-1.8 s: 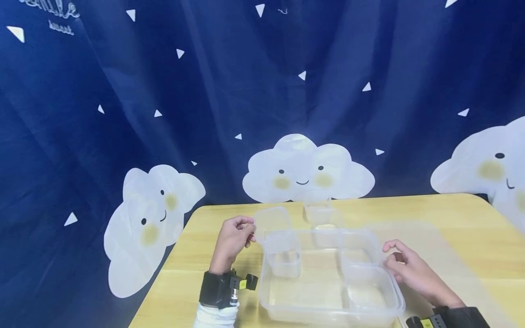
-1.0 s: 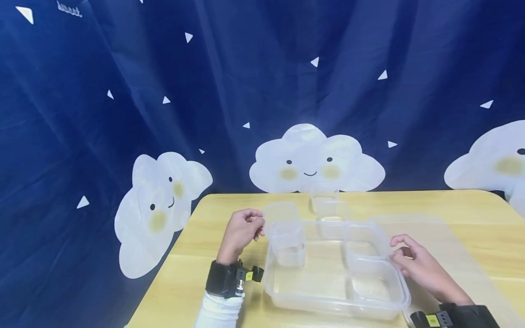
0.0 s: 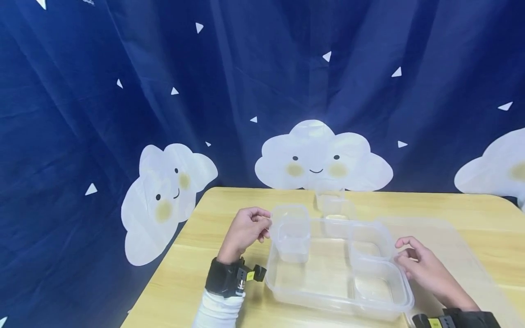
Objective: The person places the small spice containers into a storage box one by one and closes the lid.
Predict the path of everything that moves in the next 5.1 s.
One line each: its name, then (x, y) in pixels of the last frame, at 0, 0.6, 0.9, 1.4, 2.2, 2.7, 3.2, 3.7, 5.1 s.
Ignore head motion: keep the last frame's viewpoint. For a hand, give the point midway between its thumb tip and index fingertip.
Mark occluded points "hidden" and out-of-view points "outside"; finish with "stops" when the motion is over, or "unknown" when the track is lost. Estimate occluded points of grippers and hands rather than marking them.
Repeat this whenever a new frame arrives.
small clear plastic spice container: (291, 228) (290, 235) (291, 237) (291, 242) (292, 248) (292, 252) (293, 254) (291, 256) (291, 262)
left hand: (269, 222) (267, 227) (269, 230) (269, 236) (270, 240) (271, 243) (270, 246) (270, 246) (271, 250)

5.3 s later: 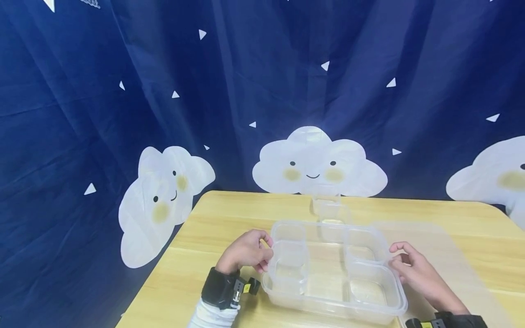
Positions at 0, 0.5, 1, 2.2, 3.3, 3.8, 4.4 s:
small clear plastic spice container: (289, 264) (289, 267) (288, 269) (287, 272) stops
left hand: (270, 254) (271, 257) (270, 257) (269, 261) (265, 265) (265, 262) (273, 244)

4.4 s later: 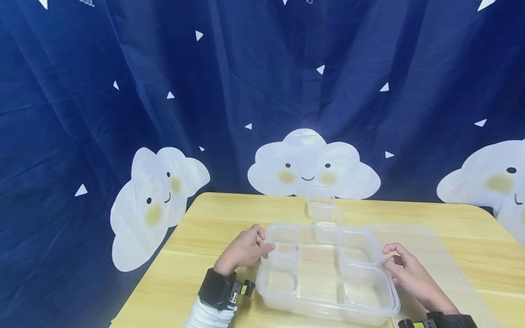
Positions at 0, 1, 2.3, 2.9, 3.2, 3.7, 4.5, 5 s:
left hand: (269, 246) (262, 229) (266, 241) stops
right hand: (384, 260) (393, 251) (379, 234) (373, 229) (371, 225) (363, 219) (354, 217) (349, 215)

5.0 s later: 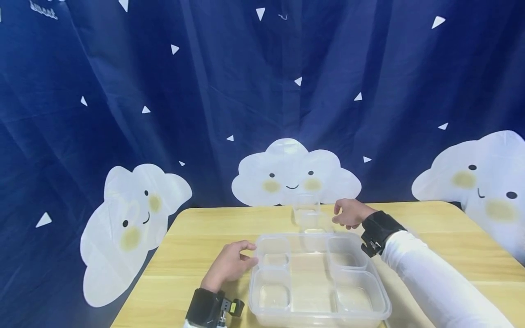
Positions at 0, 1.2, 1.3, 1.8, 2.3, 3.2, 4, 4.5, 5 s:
small clear plastic spice container: (316, 234) (316, 234) (316, 234) (314, 232) (313, 229) (313, 222) (314, 220) stops
right hand: (335, 220) (327, 220) (328, 221) (329, 221) (329, 220) (329, 215) (329, 213) stops

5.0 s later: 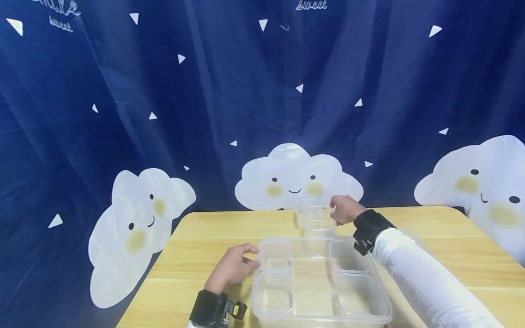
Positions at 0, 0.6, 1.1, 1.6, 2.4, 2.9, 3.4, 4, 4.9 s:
small clear plastic spice container: (318, 220) (318, 220) (319, 220) (319, 220) (317, 218) (316, 216) (314, 218) (315, 224) (314, 233)

